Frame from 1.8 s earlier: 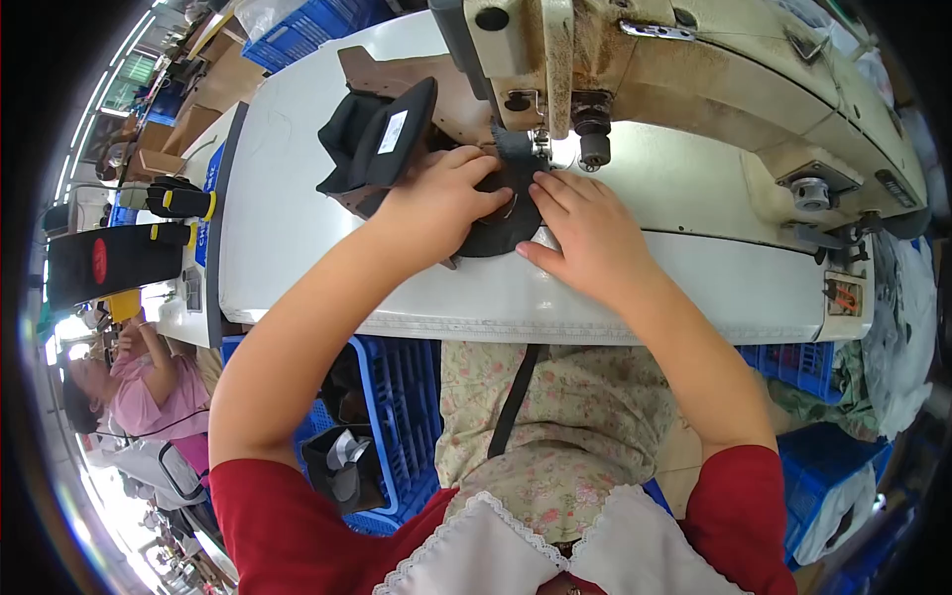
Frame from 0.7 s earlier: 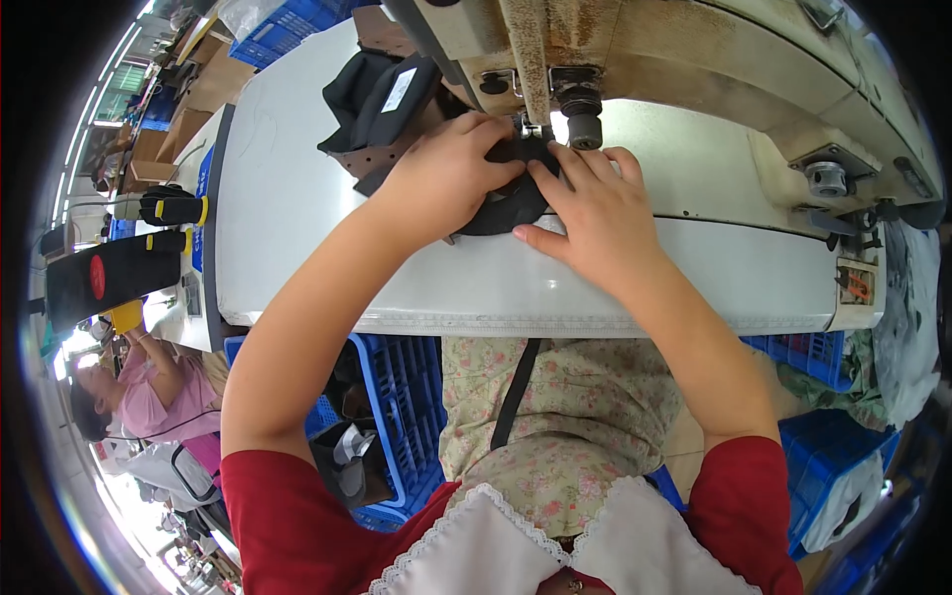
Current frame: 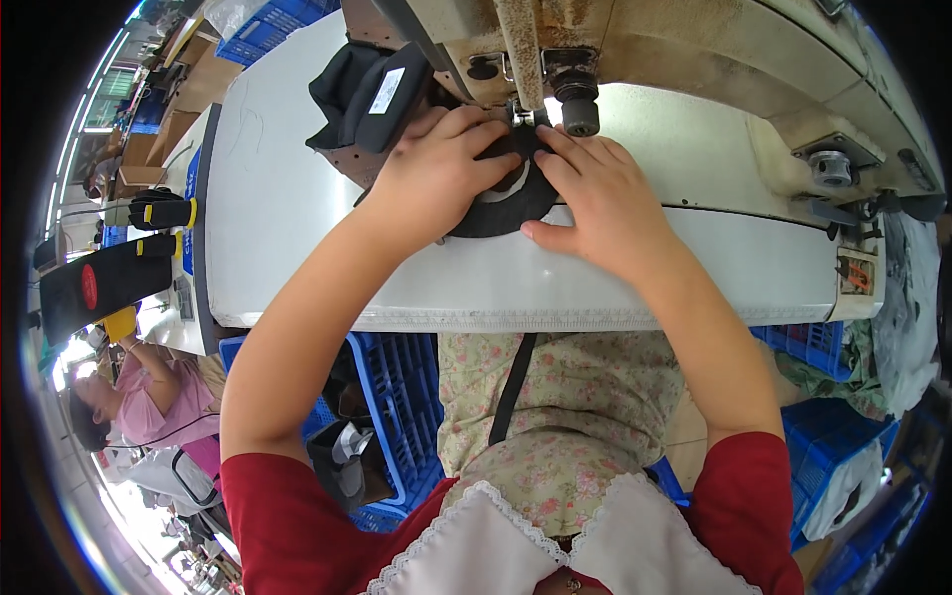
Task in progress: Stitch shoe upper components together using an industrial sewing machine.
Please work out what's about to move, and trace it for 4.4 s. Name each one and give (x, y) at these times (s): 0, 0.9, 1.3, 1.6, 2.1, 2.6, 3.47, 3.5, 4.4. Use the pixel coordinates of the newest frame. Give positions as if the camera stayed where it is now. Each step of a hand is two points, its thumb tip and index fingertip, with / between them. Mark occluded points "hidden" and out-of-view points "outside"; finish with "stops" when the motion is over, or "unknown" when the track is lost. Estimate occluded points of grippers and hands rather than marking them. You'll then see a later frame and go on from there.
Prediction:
left hand: (464, 172)/(510, 158) (457, 152)/(507, 143) (465, 158)/(512, 150) (466, 160)/(499, 152) (472, 160)/(503, 151) (461, 167)/(510, 158) (462, 171)/(509, 160) (462, 171)/(509, 160) (474, 170)/(509, 160)
right hand: (537, 225)/(549, 164) (533, 215)/(548, 146) (545, 209)/(539, 162) (549, 208)/(542, 160) (549, 208)/(544, 162) (549, 212)/(544, 181) (547, 210)/(540, 186) (547, 210)/(539, 185) (550, 208)/(548, 180)

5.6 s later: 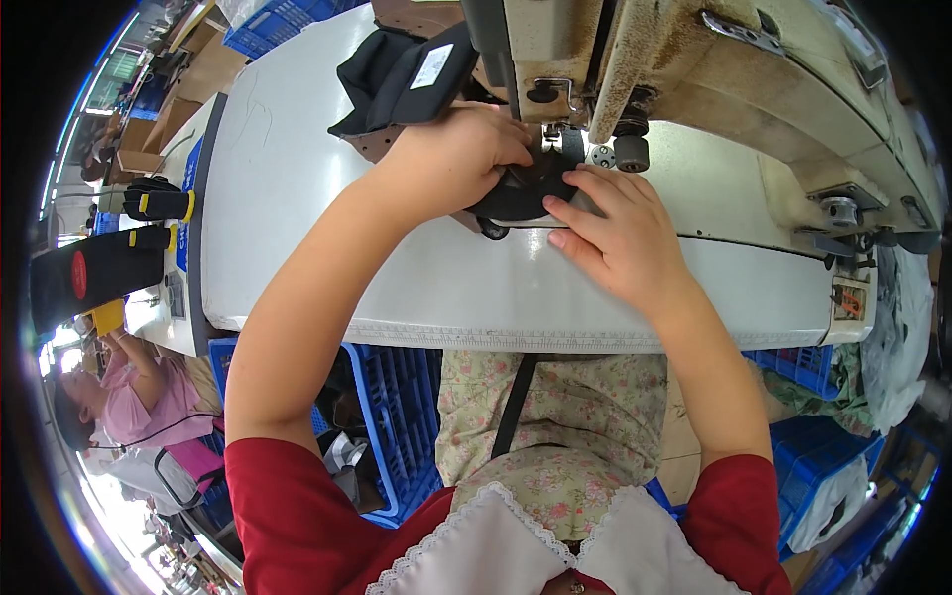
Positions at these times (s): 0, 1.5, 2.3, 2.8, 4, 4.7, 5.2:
brown leather boot upper with black lining and trim: (446, 101) (432, 116) (428, 119) (429, 114) (428, 157) (433, 169) (433, 142)
left hand: (488, 164)/(525, 154) (498, 162)/(532, 147) (429, 230)/(452, 165) (441, 199)/(471, 171) (497, 233)/(500, 207) (509, 234)/(511, 213) (487, 219)/(513, 186)
right hand: (559, 238)/(561, 207) (571, 208)/(577, 187) (544, 193)/(554, 195) (543, 210)/(553, 201) (558, 207)/(556, 180) (569, 209)/(560, 182) (565, 195)/(562, 177)

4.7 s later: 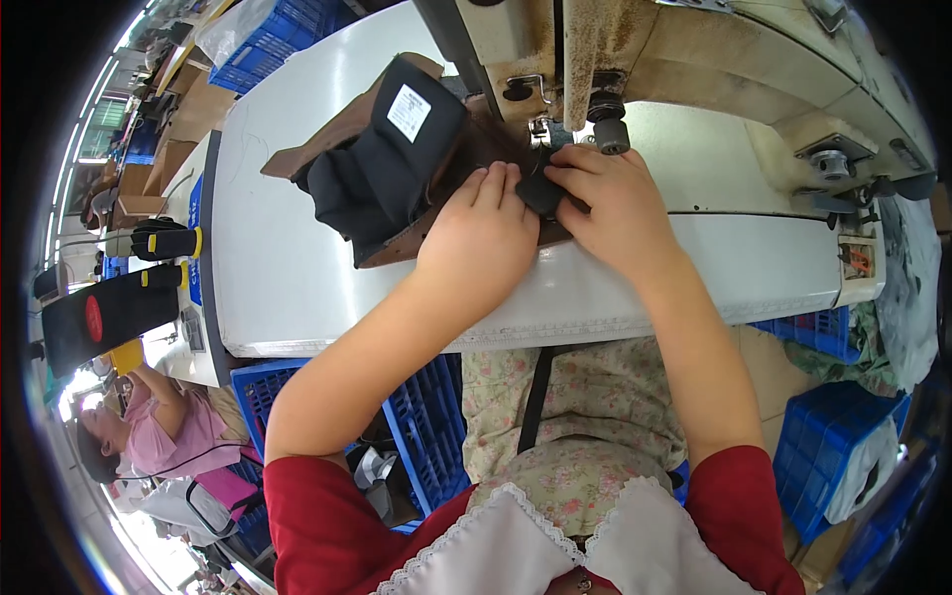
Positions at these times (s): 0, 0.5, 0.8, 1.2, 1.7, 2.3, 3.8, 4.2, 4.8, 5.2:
brown leather boot upper with black lining and trim: (428, 178) (424, 153) (425, 141) (420, 99) (455, 132) (408, 163) (439, 210) (438, 206) (446, 194) (440, 193)
left hand: (511, 232)/(510, 211) (486, 220)/(507, 185) (474, 217)/(494, 189) (493, 188)/(506, 159) (426, 210)/(465, 158) (452, 273)/(487, 213) (502, 282)/(507, 243) (508, 283)/(511, 240) (521, 271)/(524, 227) (513, 273)/(522, 229)
right hand: (565, 200)/(553, 175) (559, 187)/(555, 170) (561, 187)/(562, 175) (531, 212)/(531, 182) (516, 216)/(514, 205) (513, 271)/(524, 293) (560, 229)/(543, 201) (572, 233)/(551, 205) (585, 216)/(563, 190) (587, 226)/(565, 195)

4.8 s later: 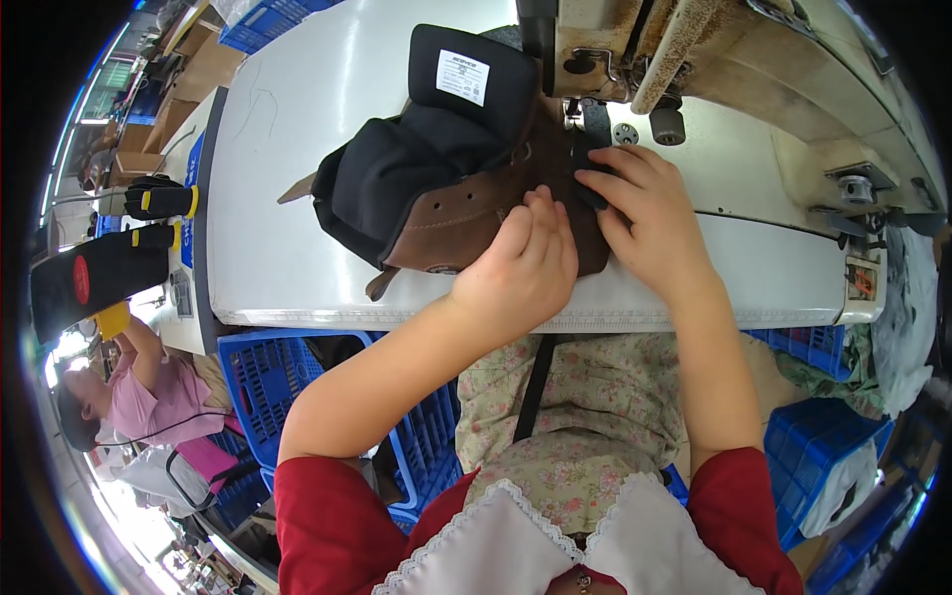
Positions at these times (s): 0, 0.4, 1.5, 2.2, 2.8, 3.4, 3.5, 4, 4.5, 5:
brown leather boot upper with black lining and trim: (469, 167) (463, 164) (464, 162) (473, 147) (472, 127) (463, 122) (464, 121) (455, 99) (456, 95) (453, 79)
right hand: (611, 206)/(591, 176) (612, 216)/(593, 181) (608, 209)/(593, 180) (619, 185)/(599, 159) (619, 162)/(599, 139) (618, 162)/(601, 147) (618, 162)/(601, 147) (622, 146)/(600, 128) (623, 143)/(595, 127) (627, 139)/(591, 118)

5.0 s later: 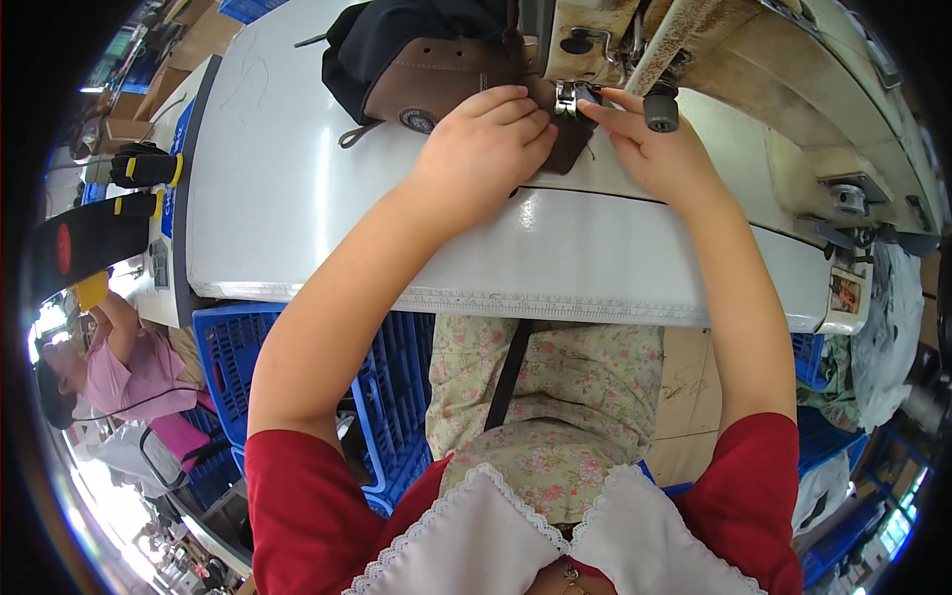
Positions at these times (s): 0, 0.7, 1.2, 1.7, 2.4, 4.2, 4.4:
left hand: (515, 154)/(554, 128) (516, 150)/(554, 127) (512, 152)/(556, 131) (501, 144)/(554, 127) (498, 142)/(551, 127) (536, 165)/(543, 138) (532, 168)/(543, 137)

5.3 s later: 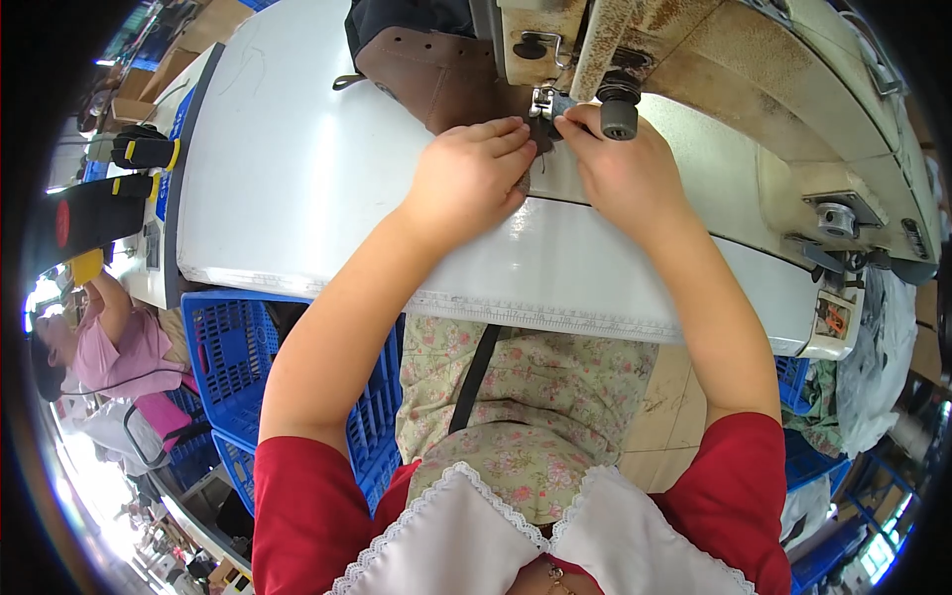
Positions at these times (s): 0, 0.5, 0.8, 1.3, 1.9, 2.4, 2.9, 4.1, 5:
brown leather boot upper with black lining and trim: (443, 59) (444, 60) (444, 59) (444, 58) (451, 43) (453, 45) (460, 39) (465, 27) (474, 24)
left hand: (504, 177)/(531, 143) (514, 176)/(531, 148) (510, 177)/(535, 145) (508, 181)/(534, 146) (507, 160)/(533, 137) (501, 166)/(533, 135) (509, 164)/(535, 136) (506, 145)/(529, 118) (513, 148)/(534, 121)
right hand: (582, 152)/(574, 142) (595, 149)/(568, 126) (598, 150)/(568, 125) (583, 144)/(569, 129) (596, 148)/(565, 123) (599, 153)/(562, 126) (609, 151)/(569, 130) (604, 146)/(574, 133) (597, 149)/(575, 133)

